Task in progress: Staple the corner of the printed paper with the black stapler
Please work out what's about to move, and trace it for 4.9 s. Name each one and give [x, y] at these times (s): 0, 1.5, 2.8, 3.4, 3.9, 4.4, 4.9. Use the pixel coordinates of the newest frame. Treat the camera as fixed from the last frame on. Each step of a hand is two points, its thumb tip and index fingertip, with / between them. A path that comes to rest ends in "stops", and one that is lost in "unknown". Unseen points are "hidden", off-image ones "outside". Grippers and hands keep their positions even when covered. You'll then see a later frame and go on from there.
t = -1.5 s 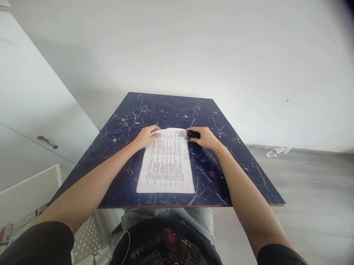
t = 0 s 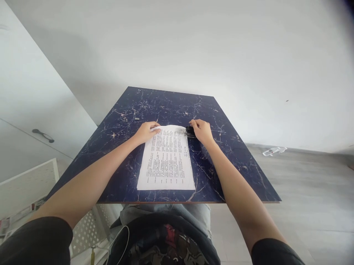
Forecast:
black stapler: [190, 131] [186, 132] [203, 131] [178, 131] [176, 135] stops
printed paper sheets: [167, 158] [167, 157] [168, 159] [173, 152] stops
left hand: [160, 130]/[161, 129] [161, 130]/[162, 129] [159, 130]/[161, 128] [166, 147]/[168, 130] [167, 146]/[168, 130] [166, 140]/[168, 129] [164, 141]/[166, 130]
right hand: [192, 119]/[188, 125] [187, 125]/[188, 129] [200, 127]/[202, 129] [179, 131]/[178, 123] [177, 131]/[176, 124] [188, 134]/[181, 132] [188, 135]/[181, 132]

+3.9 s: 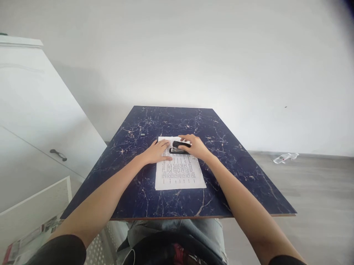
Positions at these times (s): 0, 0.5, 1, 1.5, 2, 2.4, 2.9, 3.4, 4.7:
left hand: [172, 159]/[172, 144] [171, 153]/[172, 143] [169, 154]/[170, 143] [168, 154]/[170, 147] [168, 146]/[168, 141] [164, 140]/[166, 139] [165, 142]/[166, 142] [158, 134]/[159, 132] [139, 135]/[141, 132]
right hand: [181, 144]/[179, 138] [191, 146]/[185, 144] [191, 147]/[185, 144] [191, 146]/[185, 144] [188, 145]/[186, 141] [186, 147]/[180, 146] [185, 149]/[178, 147] [184, 146]/[186, 143] [208, 139]/[209, 137]

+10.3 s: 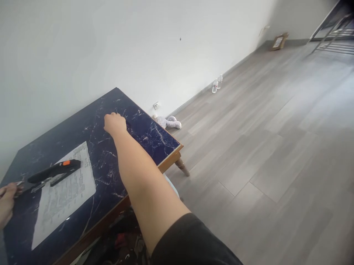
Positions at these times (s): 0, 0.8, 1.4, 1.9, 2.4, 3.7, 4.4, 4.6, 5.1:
small strip of staples: hidden [18, 185] [12, 189] [15, 188] [5, 192] [24, 190] hidden hidden hidden
right hand: [108, 124]/[107, 122] [108, 127]/[108, 124] [111, 127]/[108, 127] [109, 128]/[107, 128] [108, 130]/[105, 131] [105, 136]/[103, 134] [104, 137]/[103, 136] stops

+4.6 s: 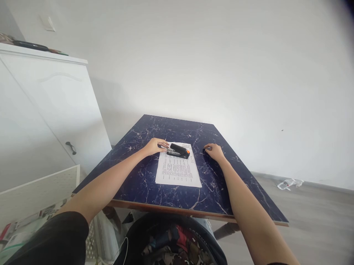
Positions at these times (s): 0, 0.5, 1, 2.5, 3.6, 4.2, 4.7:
black stapler: [179, 151] [179, 151] [179, 151] [207, 164] [216, 164] [216, 164] [207, 162]
printed paper sheets: [178, 165] [178, 165] [178, 165] [207, 178] [215, 177] [215, 177] [207, 176]
left hand: [167, 151]/[169, 146] [167, 152]/[169, 146] [160, 152]/[164, 150] [163, 146]/[166, 147] [164, 147]/[166, 149] [164, 148]/[167, 149] [160, 142]/[164, 144]
right hand: [207, 150]/[204, 149] [207, 151]/[204, 150] [200, 144]/[199, 143] [206, 168]/[207, 166] [227, 157]/[230, 161] [228, 153]/[226, 157] [206, 166]/[206, 163]

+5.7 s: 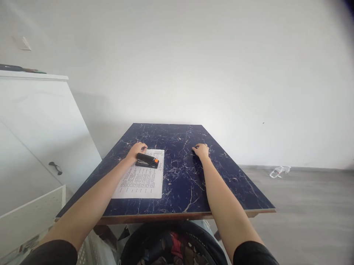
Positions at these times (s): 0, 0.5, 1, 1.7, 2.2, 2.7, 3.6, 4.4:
black stapler: [147, 160] [147, 160] [147, 160] [148, 165] [147, 166] [155, 164] [189, 149] [200, 153]
printed paper sheets: [142, 174] [142, 174] [150, 183] [149, 181] [149, 182] [156, 178] [179, 170] [173, 167]
small strip of staples: [193, 149] [167, 149] [158, 154] hidden hidden hidden hidden hidden
left hand: [145, 149]/[147, 149] [153, 153]/[153, 152] [159, 155]/[159, 153] [136, 145]/[135, 146] [154, 157]/[147, 159] [152, 150]/[150, 153] [162, 160]/[165, 154] [160, 155]/[162, 152]
right hand: [193, 147]/[194, 147] [168, 147]/[169, 148] [157, 155]/[158, 154] [151, 173]/[150, 166] [153, 171]/[148, 164] [160, 169]/[163, 165] [190, 152]/[189, 145] [198, 153]/[197, 150]

